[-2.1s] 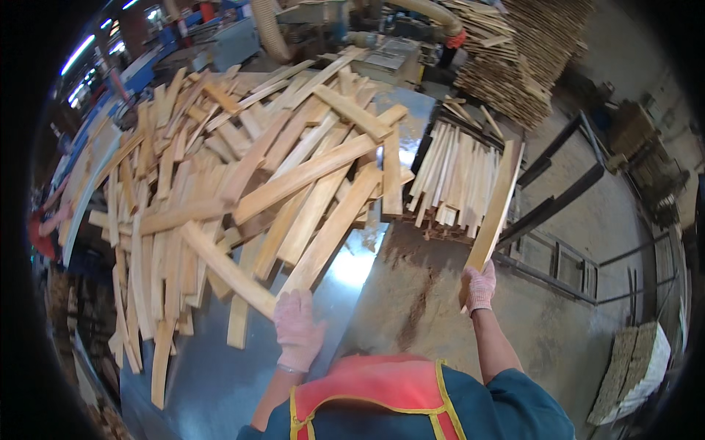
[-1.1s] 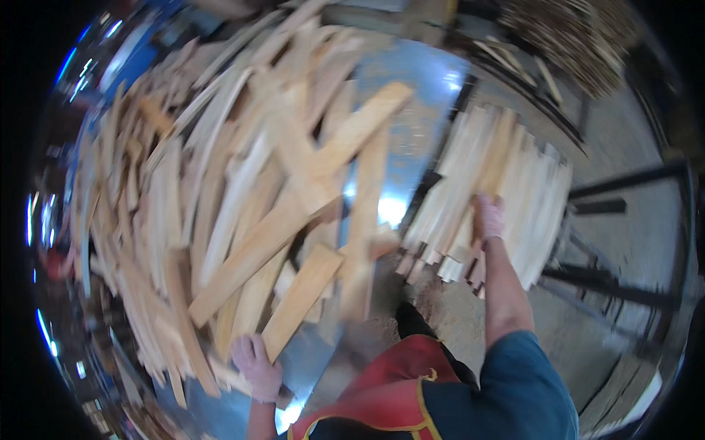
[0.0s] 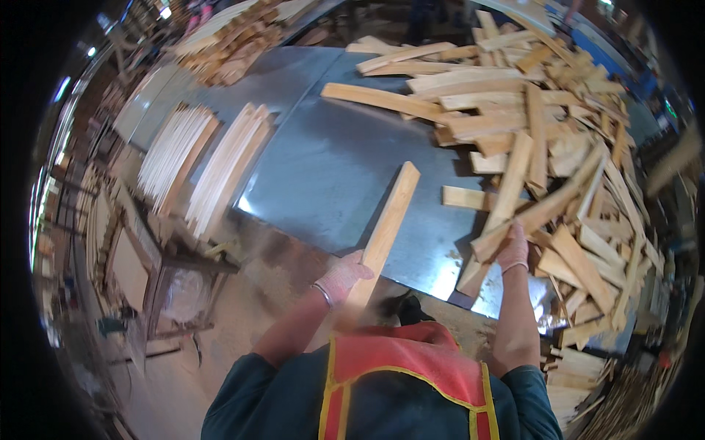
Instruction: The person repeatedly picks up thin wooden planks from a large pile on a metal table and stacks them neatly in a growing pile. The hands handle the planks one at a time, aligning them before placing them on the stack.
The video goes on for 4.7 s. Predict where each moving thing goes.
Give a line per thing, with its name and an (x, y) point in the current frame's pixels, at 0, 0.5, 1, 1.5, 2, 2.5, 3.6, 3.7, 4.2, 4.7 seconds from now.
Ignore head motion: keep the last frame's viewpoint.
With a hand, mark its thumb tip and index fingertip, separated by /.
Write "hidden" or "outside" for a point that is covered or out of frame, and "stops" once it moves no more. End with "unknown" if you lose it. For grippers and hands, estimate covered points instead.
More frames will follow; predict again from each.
curved wooden plank: (380, 242) (317, 195) (336, 181) (247, 182) (239, 187) hidden hidden hidden hidden hidden
curved wooden plank: (540, 209) (457, 195) (349, 178) (316, 181) (266, 172) (258, 175) hidden hidden hidden hidden
pale wooden plank: hidden hidden hidden (230, 178) (222, 154) (202, 168) hidden hidden hidden hidden
pair of wooden planks: hidden hidden hidden hidden hidden hidden (535, 342) (535, 342) (535, 342) (547, 333)
left hand: (370, 274)/(379, 259) (313, 224)/(310, 207) (338, 200)/(335, 197) (237, 211)/(234, 190) (206, 195)/(206, 179) (179, 200)/(178, 188) (221, 182)/(217, 175) (218, 174)/(211, 163) (327, 251)/(343, 224) (445, 298)/(460, 278)
right hand: (516, 221)/(506, 218) (429, 213)/(431, 212) (341, 203)/(346, 200) (304, 194)/(315, 195) (253, 195)/(262, 186) (356, 184)/(378, 177) (259, 184)/(272, 179) (293, 191)/(309, 180) (528, 368)/(528, 388) (525, 337)/(535, 346)

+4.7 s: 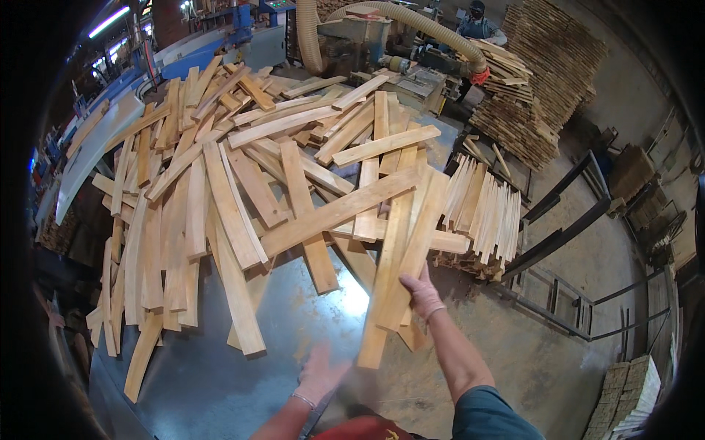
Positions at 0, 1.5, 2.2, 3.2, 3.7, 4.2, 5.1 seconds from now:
pair of wooden planks: (404, 255) outside outside outside outside hidden hidden
curved wooden plank: hidden (319, 397) (379, 288) outside outside outside hidden
curved wooden plank: hidden hidden (395, 232) (395, 232) (327, 326) (307, 350) outside
curved wooden plank: hidden hidden hidden (195, 290) (195, 290) (189, 279) (227, 437)
left hand: (343, 364)/(324, 342) outside outside outside outside outside outside
right hand: (404, 276)/(418, 257) outside (381, 279)/(400, 256) outside/(236, 437) (307, 335)/(302, 305) (252, 319)/(253, 312) (245, 414)/(234, 391)

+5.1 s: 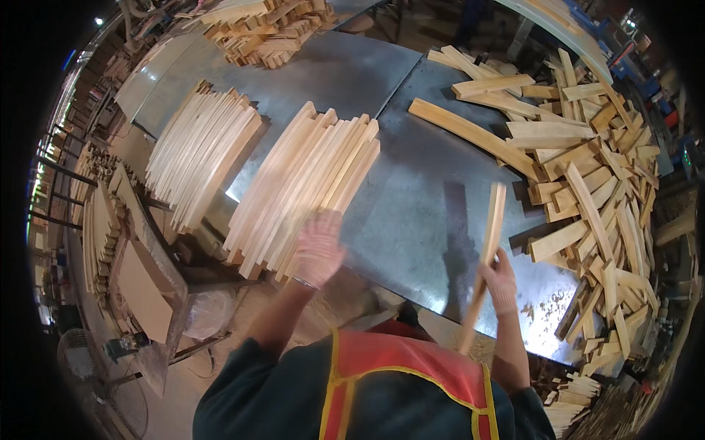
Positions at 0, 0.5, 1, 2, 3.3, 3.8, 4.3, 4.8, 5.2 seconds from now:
curved wooden plank: (485, 264) (370, 204) (382, 196) hidden hidden hidden hidden hidden hidden
pale wooden plank: (564, 236) (564, 236) (560, 239) (397, 206) hidden hidden hidden hidden hidden
curved wooden plank: hidden (568, 208) (568, 208) (481, 218) (445, 225) hidden hidden hidden hidden
curved wooden plank: hidden hidden hidden hidden (563, 331) (454, 238) (358, 214) (353, 203) hidden
curved wooden plank: hidden hidden hidden hidden (573, 275) (578, 278) (515, 287) (393, 211) (385, 222)
left hand: (339, 247)/(337, 214) (331, 253)/(328, 223) (431, 250)/(436, 215) (348, 269)/(348, 245) (491, 298)/(505, 269) (454, 268)/(440, 260) (380, 249)/(377, 214) (357, 257)/(355, 235) (380, 275)/(378, 239)
right hand: (481, 267)/(491, 251) (489, 249)/(504, 244) (502, 260)/(494, 261) (471, 238)/(472, 234) (561, 332)/(557, 330) (572, 279)/(566, 282) (498, 293)/(494, 286) (571, 261)/(579, 261) (609, 229)/(616, 237)

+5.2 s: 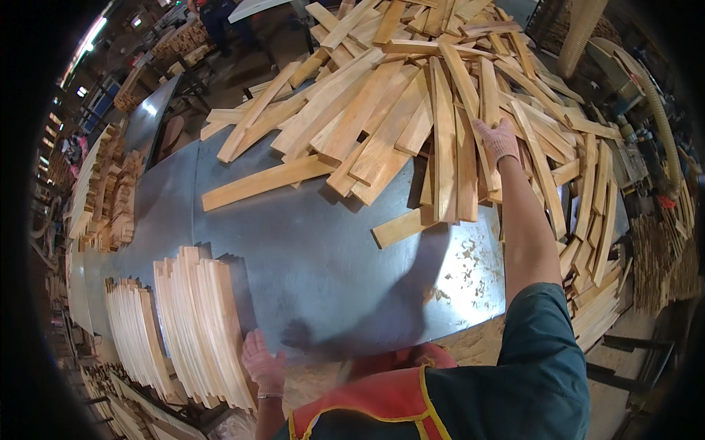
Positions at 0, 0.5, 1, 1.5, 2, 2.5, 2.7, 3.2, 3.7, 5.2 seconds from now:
pair of curved planks: (454, 143) (456, 120) (432, 166) (270, 301) (150, 335) (158, 348) stops
large bundle of planks: hidden hidden hidden (230, 329) (230, 329) (230, 329) (230, 329) (241, 324) (248, 307) (246, 309)
left hand: (280, 354)/(255, 332) (355, 331)/(343, 302) (349, 341)/(332, 310) (286, 324)/(274, 310) (164, 358)/(152, 343) (165, 361)/(153, 359) (179, 382)/(168, 389) (245, 396)/(250, 392) (210, 325)/(208, 324) (203, 344)/(203, 332)
right hand: (478, 129)/(499, 127) (435, 196)/(460, 165) (442, 246)/(431, 213) (306, 362)/(298, 338) (319, 353)/(315, 330) (320, 352)/(319, 331) (292, 350)/(291, 326) (242, 333)/(245, 315) (258, 291)/(271, 267) (287, 330)/(281, 309)

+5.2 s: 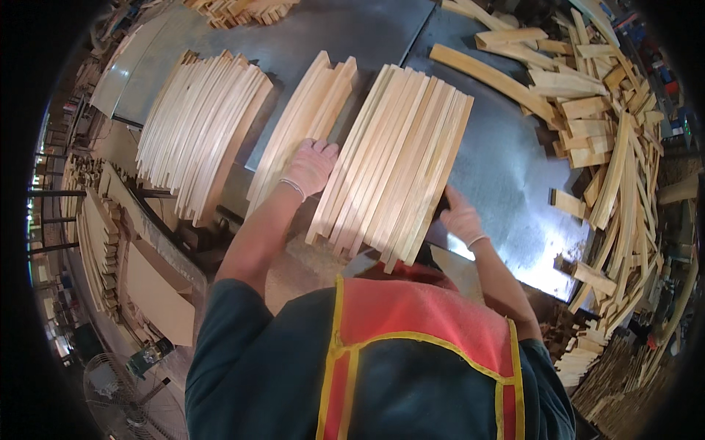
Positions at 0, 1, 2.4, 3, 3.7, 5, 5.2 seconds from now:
large bundle of planks: (391, 165) (359, 144) stops
small bundle of planks: (303, 126) (265, 135) (265, 135) (262, 131) hidden hidden hidden
curved wooden plank: hidden hidden (310, 146) (319, 147) (272, 137) hidden hidden
left hand: (324, 168)/(332, 156) (456, 245)/(456, 217) (276, 212)/(285, 207) (260, 158)/(254, 140) (284, 180)/(271, 157) (415, 263)/(426, 228) (423, 269)/(434, 236)
right hand: (443, 211)/(447, 188) (600, 207)/(613, 207) (427, 188)/(429, 174) (317, 117)/(322, 121) (264, 127)/(274, 127) (578, 233)/(595, 235) (577, 229)/(588, 235)

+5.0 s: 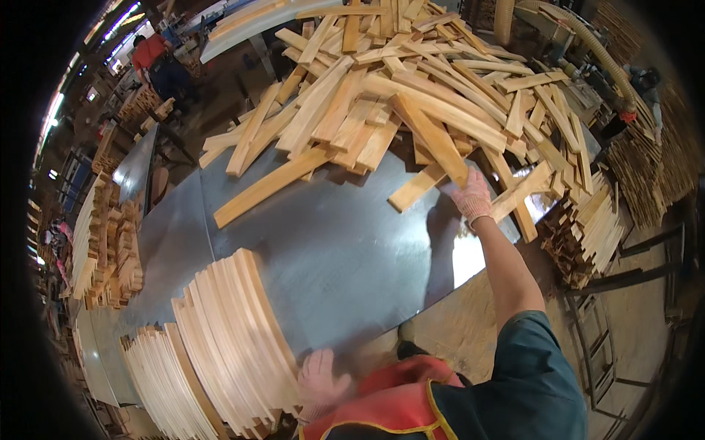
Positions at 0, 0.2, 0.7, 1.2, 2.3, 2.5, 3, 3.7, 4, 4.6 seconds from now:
orange-brown wooden plank: (430, 137) (432, 138) (478, 139) (545, 192) (459, 28) outside hidden hidden hidden hidden
curved wooden plank: (515, 196) (515, 196) (515, 196) (515, 196) (509, 200) (507, 216) (330, 296) (282, 307) stops
tan wooden plank: hidden hidden hidden hidden (517, 178) (517, 178) (517, 178) (381, 111) hidden hidden
pale wooden plank: hidden hidden hidden hidden (429, 119) (429, 119) (429, 119) (429, 119) (425, 123) (409, 241)
left hand: (346, 377)/(326, 352) (354, 376)/(336, 351) (394, 349)/(382, 317) (488, 303)/(477, 273) (480, 90)/(467, 88) (482, 148)/(458, 129) (340, 314)/(326, 311) (396, 186)/(384, 167) (411, 232)/(400, 225) (417, 279)/(391, 250)
right hand: (454, 192)/(471, 168) (450, 190)/(468, 177) (465, 194)/(487, 167) (504, 235)/(531, 219) (520, 192)/(522, 192) (521, 209)/(514, 201) (453, 244)/(445, 237) (423, 174)/(397, 169) (408, 113)/(390, 90) (467, 136)/(486, 119)

